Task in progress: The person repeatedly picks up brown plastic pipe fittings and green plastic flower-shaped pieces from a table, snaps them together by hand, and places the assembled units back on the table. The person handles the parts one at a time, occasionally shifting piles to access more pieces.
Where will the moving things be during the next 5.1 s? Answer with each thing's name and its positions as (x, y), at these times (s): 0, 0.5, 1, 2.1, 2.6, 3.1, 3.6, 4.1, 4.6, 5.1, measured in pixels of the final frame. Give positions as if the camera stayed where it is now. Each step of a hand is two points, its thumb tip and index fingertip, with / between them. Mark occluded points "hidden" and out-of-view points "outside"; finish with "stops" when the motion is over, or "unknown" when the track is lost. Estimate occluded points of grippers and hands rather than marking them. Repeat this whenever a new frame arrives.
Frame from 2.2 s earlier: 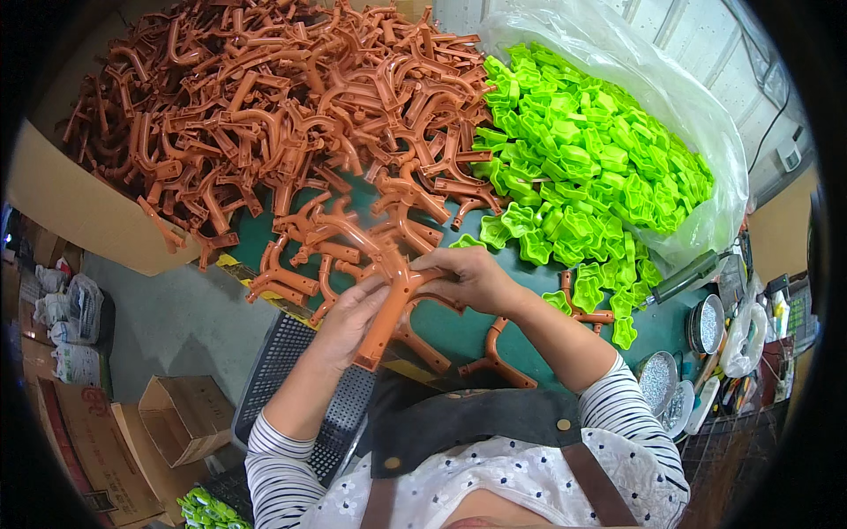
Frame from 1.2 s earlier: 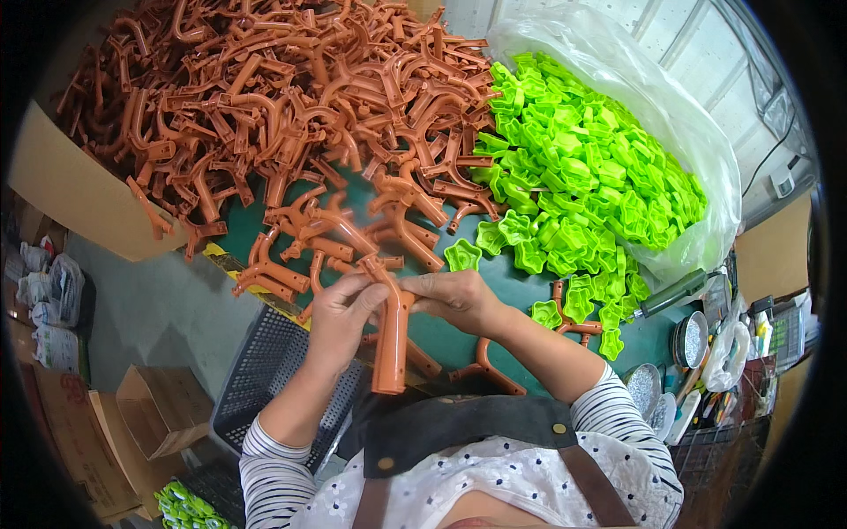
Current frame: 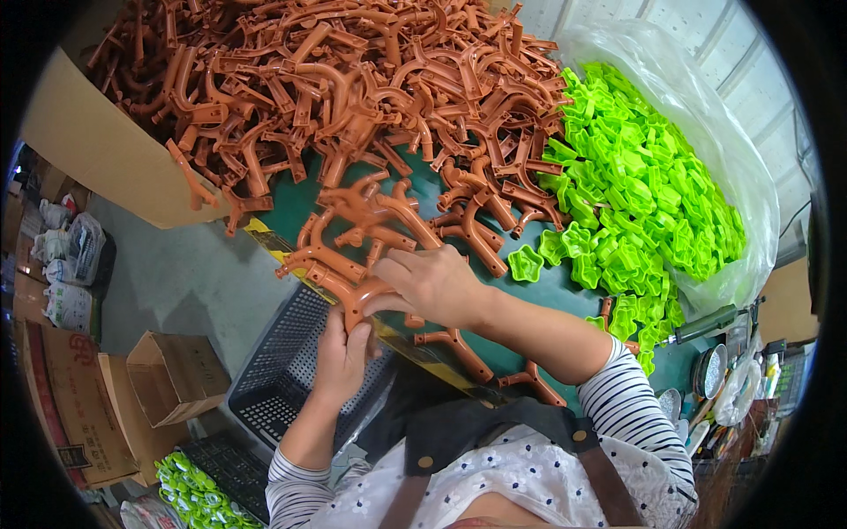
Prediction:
brown Y-shaped fitting (paired halves): (355, 296) (340, 305) (356, 290) (395, 296) (414, 291) (407, 282) (375, 270) (360, 260) (309, 230) hidden
left hand: (369, 321)/(361, 305) (358, 324)/(343, 313) (360, 328)/(359, 317) (386, 331)/(358, 287) (388, 332)/(360, 296) (384, 326)/(364, 292) (364, 334)/(347, 303) (359, 315)/(345, 285) (311, 266)/(299, 257) (347, 198)/(335, 182)
right hand: (371, 311)/(384, 276) (361, 320)/(364, 287) (378, 308)/(373, 278) (424, 314)/(411, 272) (436, 309)/(425, 266) (425, 298)/(428, 255) (388, 294)/(396, 266) (373, 283)/(390, 259) (344, 208)/(356, 192) (420, 180)/(413, 148)

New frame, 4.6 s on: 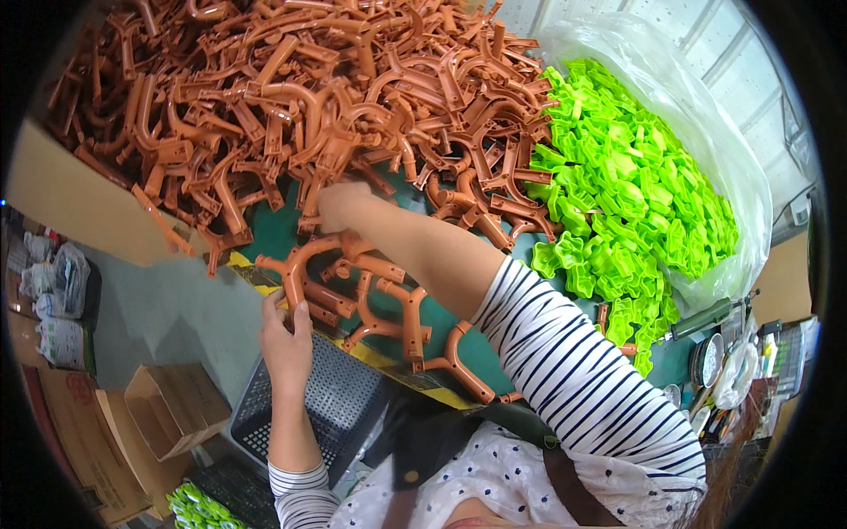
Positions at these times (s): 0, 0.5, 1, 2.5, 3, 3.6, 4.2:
brown Y-shaped fitting (paired halves): (291, 268) hidden hidden (327, 267) stops
brown Y-shaped half with screw holes: hidden (395, 181) (497, 242) (418, 327) (379, 311) (393, 299) (393, 299)
brown Y-shaped hollow half: hidden hidden (368, 203) (407, 330) (379, 316) (393, 304) (393, 304)
brown Y-shaped hollow half: hidden hidden hidden (363, 199) (363, 199) (346, 217) (300, 294)
left hand: (298, 304)/(285, 293) (328, 230)/(313, 214) (349, 225)/(360, 207) (414, 328)/(412, 310) (366, 284)/(359, 279) (347, 257)/(336, 228) (286, 302)/(285, 278)
right hand: (325, 235)/(336, 215) (405, 212)/(394, 174) (495, 273)/(498, 238) (440, 353)/(430, 324) (399, 272)/(416, 260) (391, 247)/(396, 237) (405, 230)/(396, 214)

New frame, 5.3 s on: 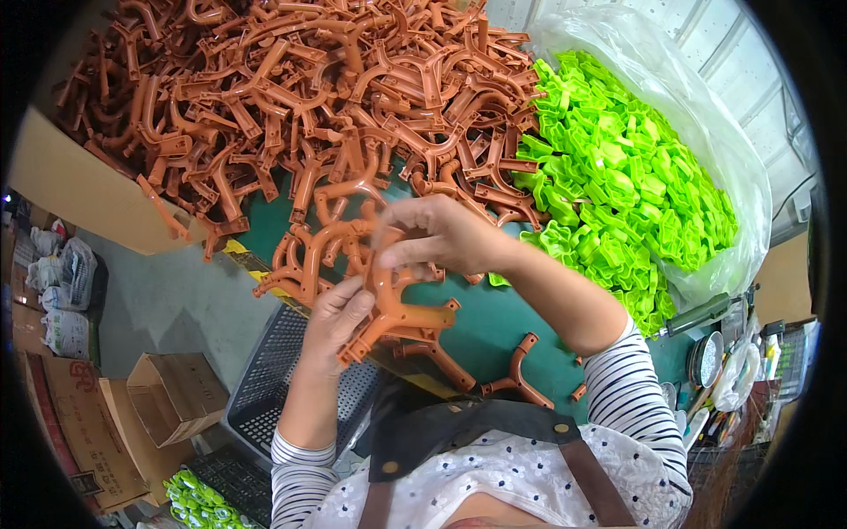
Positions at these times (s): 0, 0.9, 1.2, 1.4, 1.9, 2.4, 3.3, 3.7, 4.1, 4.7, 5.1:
brown Y-shaped hollow half: (371, 312) (389, 312) (374, 320) (337, 287) (330, 261) stops
brown Y-shaped half with screw holes: (389, 309) (399, 311) (373, 313) (336, 280) (330, 256) stops
brown Y-shaped half with screw holes: hidden hidden hidden hidden hidden (484, 106) (474, 268) (463, 299) (476, 317) (472, 318) (445, 325)
brown Y-shaped hollow half: hidden hidden hidden hidden (364, 182) (362, 179) (418, 244) (425, 291) (448, 313) (452, 316) (439, 330)
left hand: (367, 291)/(384, 272) (392, 313)/(388, 291) (375, 319)/(369, 293) (323, 277)/(323, 256) (310, 230)/(292, 216) (338, 171)/(333, 165) (430, 223)/(432, 218) (429, 280)/(427, 258) (458, 312)/(455, 291) (464, 311)/(460, 288) (444, 335)/(441, 303)
right hand: (383, 267)/(382, 255) (423, 338)/(411, 299) (400, 345)/(407, 306) (373, 313)/(378, 276) (404, 148)/(417, 133) (475, 116)/(491, 99) (506, 313)/(490, 267) (475, 325)/(477, 287) (476, 339)/(471, 301) (477, 344)/(472, 305) (463, 357)/(466, 322)

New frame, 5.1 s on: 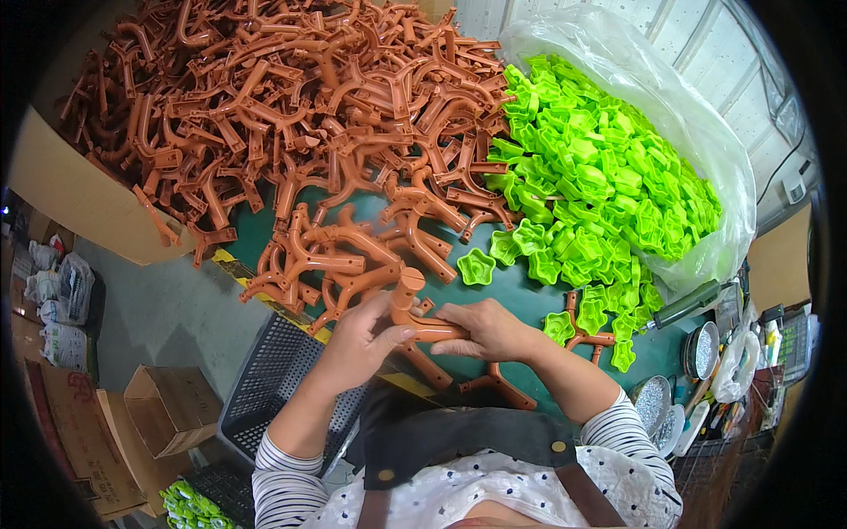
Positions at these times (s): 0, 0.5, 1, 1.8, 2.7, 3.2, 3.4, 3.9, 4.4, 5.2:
brown Y-shaped half with screw holes: (410, 317) (402, 282) (380, 233) (376, 238) stops
brown Y-shaped hollow half: (408, 325) (399, 290) (378, 240) stops
brown Y-shaped half with screw holes: hidden hidden (405, 126) (483, 146) (424, 206) (456, 274) (464, 281) (438, 289) (399, 307) (424, 257)
brown Y-shaped hollow half: hidden hidden hidden (361, 141) (382, 192) (439, 266) (443, 276) (430, 292) (395, 315) (422, 261)
left hand: (413, 330)/(410, 299) (401, 296)/(388, 255) (374, 226)/(364, 195) (344, 147)/(346, 141) (392, 177)/(405, 174) (439, 243)/(443, 236) (439, 249)/(442, 240) (441, 277)/(428, 255) (397, 300)/(395, 271) (409, 234)/(400, 204)
right hand: (435, 353)/(438, 319) (418, 318)/(425, 288) (417, 136)/(428, 130) (477, 165)/(472, 165) (444, 239)/(444, 202) (469, 305)/(465, 263) (471, 312)/(462, 272) (460, 310)/(456, 272) (414, 341)/(432, 316) (482, 263)/(488, 240)

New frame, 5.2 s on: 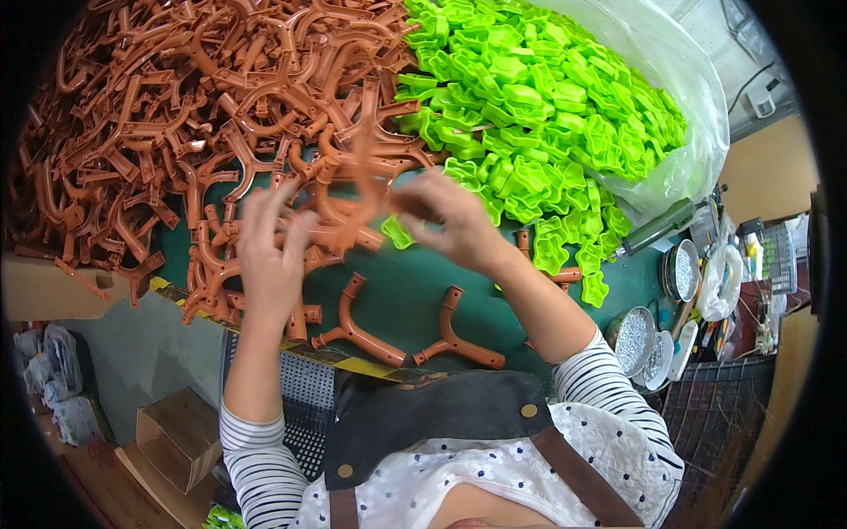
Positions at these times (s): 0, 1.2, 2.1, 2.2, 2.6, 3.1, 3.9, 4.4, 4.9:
brown Y-shaped half with screw holes: (368, 192) (394, 266) (404, 289) (403, 286) (401, 290) (358, 307) (313, 173) hidden hidden
brown Y-shaped hollow half: hidden (382, 275) (389, 298) (388, 294) (391, 294) (355, 316) (309, 181) hidden hidden
brown Y-shaped half with screw holes: hidden hidden hidden hidden hidden hidden hidden (361, 122) (464, 104)
left hand: (306, 215)/(290, 184) (378, 267)/(386, 247) (393, 285)/(389, 260) (395, 287)/(389, 260) (397, 288)/(385, 257) (359, 315)/(346, 273) (315, 169)/(295, 154) (315, 211)/(292, 184) (351, 189)/(344, 176)
right hand: (400, 224)/(400, 198) (430, 333)/(404, 293) (425, 313)/(402, 285) (425, 310)/(402, 282) (426, 302)/(403, 276) (388, 331)/(405, 294) (371, 128)/(368, 115) (387, 98)/(380, 87) (494, 119)/(490, 105)

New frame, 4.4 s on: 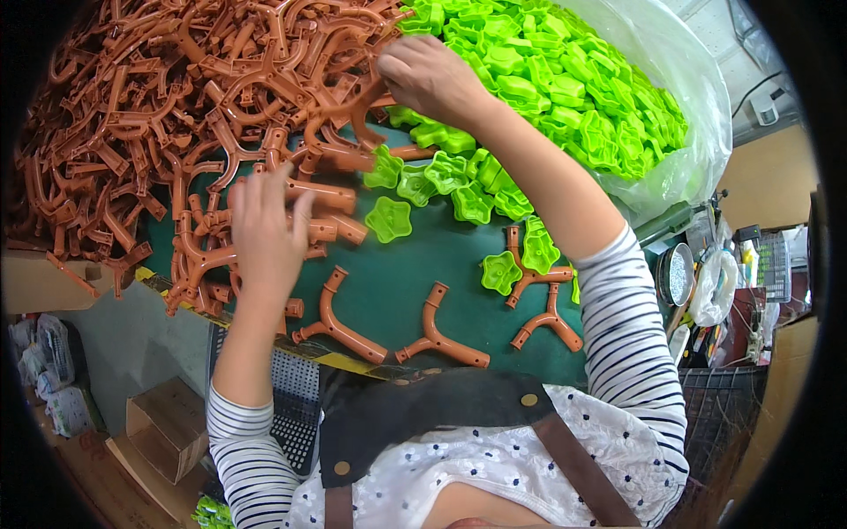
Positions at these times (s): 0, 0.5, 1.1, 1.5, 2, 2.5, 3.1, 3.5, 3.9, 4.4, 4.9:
brown Y-shaped half with screw holes: (360, 106) (460, 93) (533, 134) (484, 187) (422, 291) (414, 306) (373, 296) (288, 207) (301, 210) (321, 214) (321, 214)
brown Y-shaped hollow half: hidden hidden (424, 91) (444, 175) (384, 293) (401, 311) (369, 305) (284, 214) (299, 217) (321, 220) (321, 220)
brown Y-shaped half with screw holes: hidden (387, 147) (387, 147) (387, 147) (387, 147) (387, 147) (387, 147) (387, 147) (399, 132) (436, 90) (427, 156)
left hand: (307, 195)/(285, 166) (346, 174)/(339, 161) (420, 103)/(424, 84) (462, 229)/(476, 187) (395, 285)/(400, 263) (400, 311)/(400, 274) (377, 311)/(363, 282) (283, 219)/(259, 199) (325, 188)/(305, 154) (256, 149)/(242, 140) (205, 161)/(201, 149)
right hand: (389, 83)/(382, 71) (498, 110)/(495, 96) (538, 155)/(521, 154) (495, 222)/(481, 211) (449, 323)/(443, 290) (435, 348)/(425, 306) (393, 336)/(412, 300) (313, 257)/(323, 218) (405, 151)/(403, 145) (423, 111)/(431, 93) (426, 178)/(421, 142)

